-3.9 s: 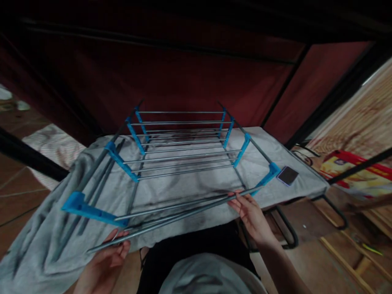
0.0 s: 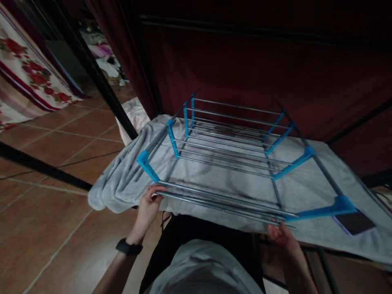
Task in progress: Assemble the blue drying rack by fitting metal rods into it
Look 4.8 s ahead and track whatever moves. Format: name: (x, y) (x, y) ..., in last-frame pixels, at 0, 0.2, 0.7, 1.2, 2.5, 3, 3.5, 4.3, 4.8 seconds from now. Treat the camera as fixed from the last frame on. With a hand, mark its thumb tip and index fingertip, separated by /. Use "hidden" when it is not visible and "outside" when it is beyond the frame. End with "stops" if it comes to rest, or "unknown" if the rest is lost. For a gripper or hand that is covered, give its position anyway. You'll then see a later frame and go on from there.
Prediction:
silver metal rod: (217, 206) (218, 207) (219, 196) (224, 189) (222, 177) (223, 175) (222, 174) (218, 173) (205, 164)
left hand: (163, 195)/(165, 191) (160, 194)/(159, 190) (161, 183)/(157, 178) (162, 183)/(161, 179) (170, 175)/(169, 173) unknown

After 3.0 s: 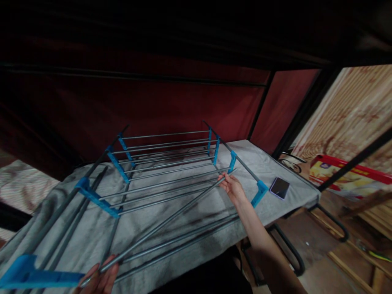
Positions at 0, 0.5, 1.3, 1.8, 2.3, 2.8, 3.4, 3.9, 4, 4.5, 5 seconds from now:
silver metal rod: (178, 213) (177, 212) (172, 213) (154, 211) (130, 219) (110, 161) (192, 176) (176, 203) (172, 206) (162, 214) (176, 210)
right hand: (225, 174)/(225, 175) (225, 171)/(223, 172) (225, 192)/(226, 189) (221, 195)/(221, 191) (206, 201)/(204, 201) (208, 202)/(207, 199) (210, 202)/(209, 198) (211, 202)/(209, 197) (211, 202)/(210, 197) (211, 200)/(211, 196) (216, 193)/(218, 195)

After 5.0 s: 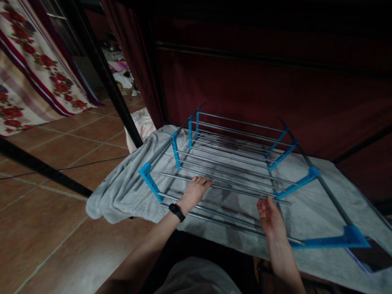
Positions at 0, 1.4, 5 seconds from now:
silver metal rod: (222, 188) (221, 185) (225, 170)
left hand: (204, 188)/(214, 184) (183, 178)/(183, 175) (176, 173)/(170, 161)
right hand: (268, 198)/(268, 200) (275, 197)/(276, 198) (298, 171)/(299, 175)

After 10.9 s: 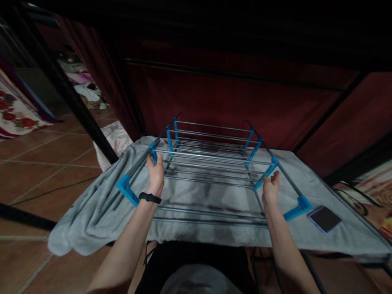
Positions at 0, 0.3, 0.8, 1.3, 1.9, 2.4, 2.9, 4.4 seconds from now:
left hand: (164, 159)/(157, 154) (149, 219)/(151, 215) (145, 224)/(144, 209) (148, 221)/(148, 216) unknown
right hand: (265, 177)/(275, 171) (213, 229)/(207, 224) (183, 224)/(178, 219) (184, 222)/(179, 219) (186, 222)/(177, 215) (176, 220)/(174, 215) (176, 221)/(174, 215) (274, 234)/(274, 225)

